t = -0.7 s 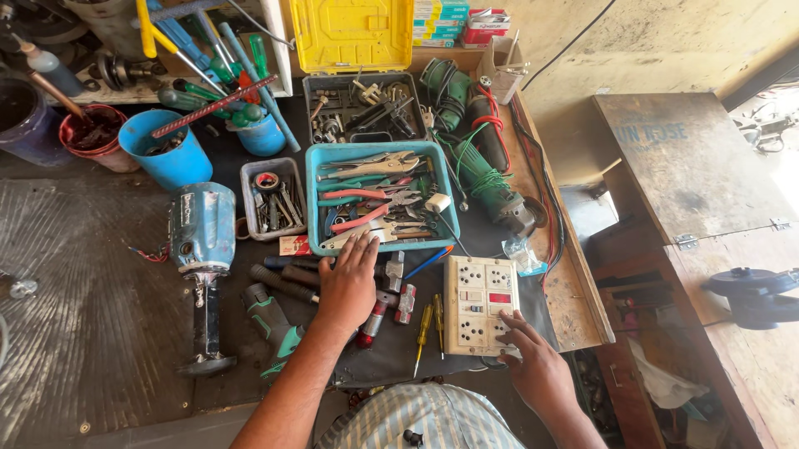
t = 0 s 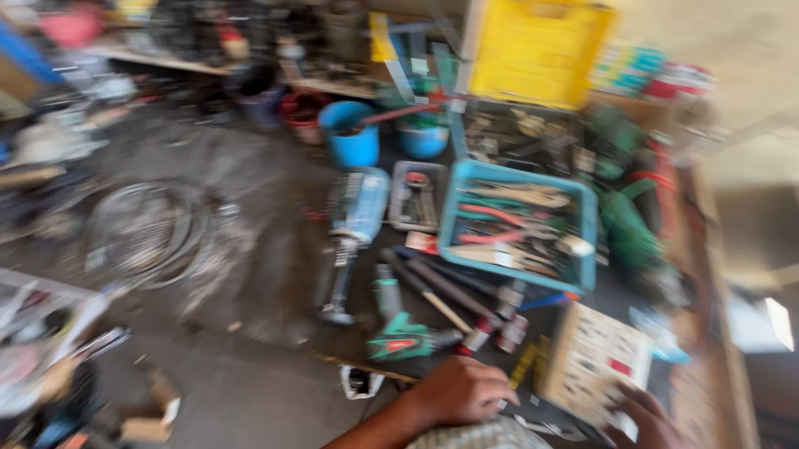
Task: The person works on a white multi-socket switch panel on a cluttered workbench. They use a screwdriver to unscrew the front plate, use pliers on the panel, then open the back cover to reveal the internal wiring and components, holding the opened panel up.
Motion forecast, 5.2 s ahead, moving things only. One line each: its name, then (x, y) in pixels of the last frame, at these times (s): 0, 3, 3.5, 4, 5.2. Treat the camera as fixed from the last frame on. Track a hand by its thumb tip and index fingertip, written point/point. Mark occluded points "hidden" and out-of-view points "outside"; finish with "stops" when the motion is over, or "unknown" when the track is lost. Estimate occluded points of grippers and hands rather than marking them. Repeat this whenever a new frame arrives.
white multi-socket switch panel: (597, 364) (597, 364) (597, 364) (597, 364) (617, 380)
right hand: (604, 411)/(608, 393) outside outside outside outside

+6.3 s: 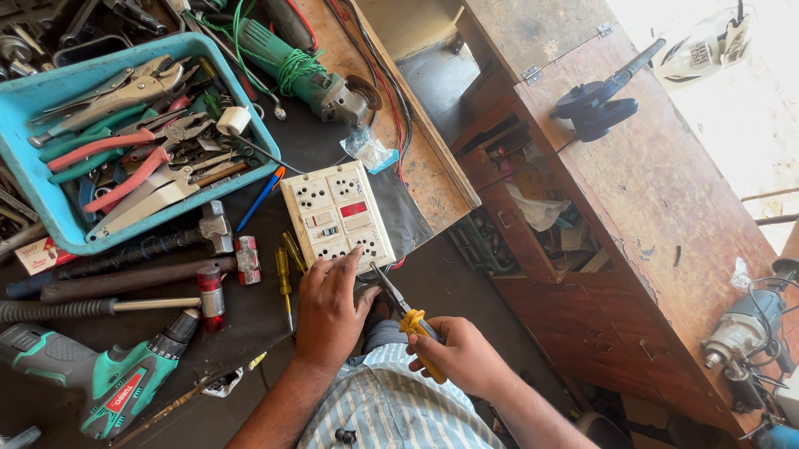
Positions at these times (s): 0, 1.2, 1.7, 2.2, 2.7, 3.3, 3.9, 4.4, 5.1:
white multi-socket switch panel: (337, 221) (337, 218) (331, 219) (333, 220) (336, 217) (336, 217) (336, 217) (336, 217) (323, 210)
yellow-handled long-nose pliers: (412, 322) (413, 318) (410, 319) (424, 311) (410, 310) (450, 229) (427, 190) (423, 180) (426, 187)
small yellow-handled screwdriver: (283, 277) (283, 277) (283, 277) (283, 277) (283, 277) (283, 277) (283, 277) (276, 264) (101, 320)
left hand: (375, 290)/(359, 247) (379, 290)/(357, 243) (363, 286)/(354, 248) (367, 285)/(349, 242) (337, 274)/(333, 256) (335, 266)/(335, 253) (276, 280)/(267, 269) (287, 289)/(262, 270) (127, 313)/(78, 298)
right hand: (410, 334)/(410, 348) (409, 343)/(426, 344) (410, 340)/(423, 337) (427, 332)/(425, 334) (422, 314)/(409, 326) (463, 231)/(441, 236) (432, 225)/(437, 192) (417, 208)/(431, 181) (320, 241)/(318, 207)

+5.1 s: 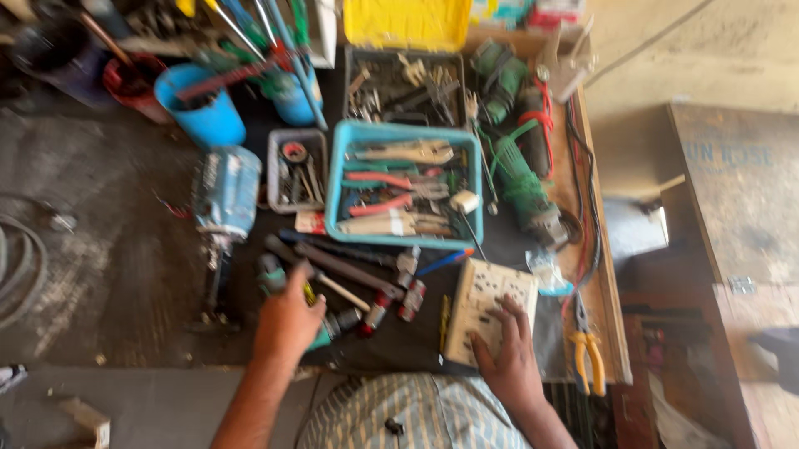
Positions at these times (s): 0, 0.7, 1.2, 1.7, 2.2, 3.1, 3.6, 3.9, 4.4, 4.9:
white multi-socket switch panel: (491, 312) (491, 317) (498, 318) (505, 316) (507, 314) (535, 288) (532, 323) (540, 312) (560, 285) (560, 285)
large orange-handled screwdriver: hidden (276, 49) (282, 29) (424, 126) (591, 241) (575, 271) (603, 271) (616, 254) (619, 259) (627, 287)
left hand: (323, 298)/(306, 270) (267, 18)/(271, 13) (279, 29)/(287, 7) unknown
right hand: (477, 336)/(492, 310) (467, 329)/(480, 314) (466, 335)/(480, 316) (478, 349)/(475, 331) (470, 366)/(462, 352) (474, 323)/(462, 302) (469, 348)/(457, 329) (485, 357)/(476, 339) (613, 287)/(633, 248) (692, 291)/(600, 287)

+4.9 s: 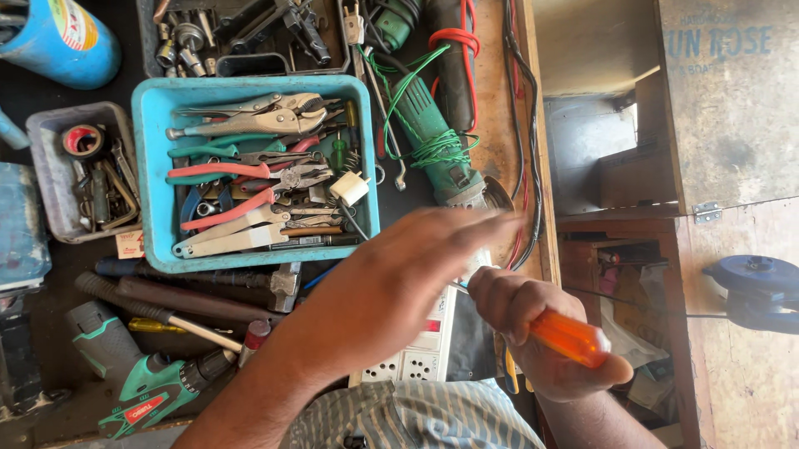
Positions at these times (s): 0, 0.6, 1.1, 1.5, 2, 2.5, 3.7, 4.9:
white multi-socket switch panel: (409, 337) (411, 328) (441, 376) stops
large orange-handled screwdriver: (549, 328) (565, 310) (532, 291) (514, 306) (494, 282) (501, 300) (475, 283) (466, 269)
left hand: (443, 279)/(509, 229) (391, 292)/(408, 254) (457, 304)/(468, 282) (453, 286)/(444, 271) (447, 283)/(449, 259) (512, 328)/(562, 311) (432, 262)/(455, 228) (443, 287)/(454, 268)
right hand: (633, 363)/(513, 329) (592, 310)/(559, 334) (619, 241)/(520, 275) (538, 382)/(488, 303) (472, 311)/(490, 267) (506, 305)/(485, 260) (452, 289)/(445, 288) (448, 283)/(448, 274)

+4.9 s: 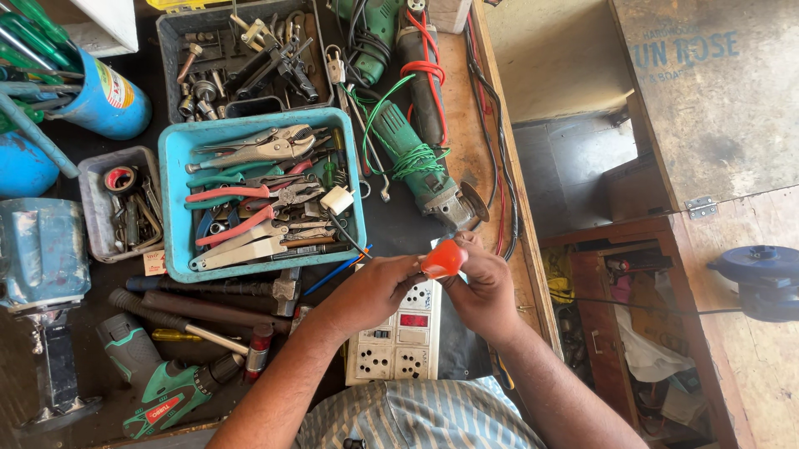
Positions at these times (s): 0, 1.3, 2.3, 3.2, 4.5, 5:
large orange-handled screwdriver: (441, 261) (453, 245) (439, 259) (524, 245) (657, 286) (686, 326)
left hand: (425, 282)/(433, 264) (422, 278)/(426, 257) (422, 279)/(420, 260) (409, 272)/(413, 272) (414, 280)/(408, 274) (444, 286)/(436, 277)
right hand: (426, 275)/(424, 265) (419, 279)/(423, 263) (422, 276)/(422, 265) (473, 259)/(460, 258) (586, 297)/(582, 284) (618, 331)/(612, 319)

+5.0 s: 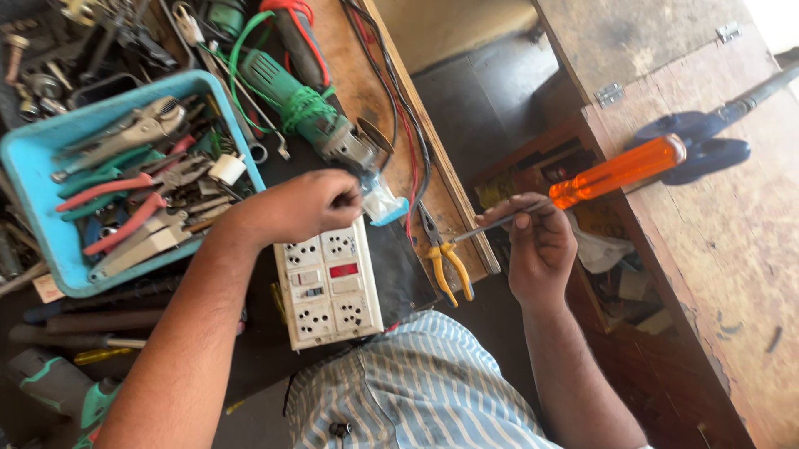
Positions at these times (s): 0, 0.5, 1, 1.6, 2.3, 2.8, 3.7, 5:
large orange-handled screwdriver: (574, 190) (573, 191) (308, 168) (295, 194) (291, 206) (233, 191) (287, 196) (288, 193)
left hand: (358, 222)/(349, 216) (422, 209)/(426, 205) (297, 231)/(295, 207) (288, 232)/(289, 209) (292, 230)/(292, 208) (297, 230)/(295, 220) (306, 229)/(295, 204) (300, 227)/(302, 217)
right hand: (519, 214)/(513, 204) (510, 220)/(508, 203) (302, 209)/(291, 194) (292, 220)/(280, 208) (295, 224)/(285, 212) (251, 225)/(240, 201) (274, 232)/(265, 211) (282, 218)/(275, 210)

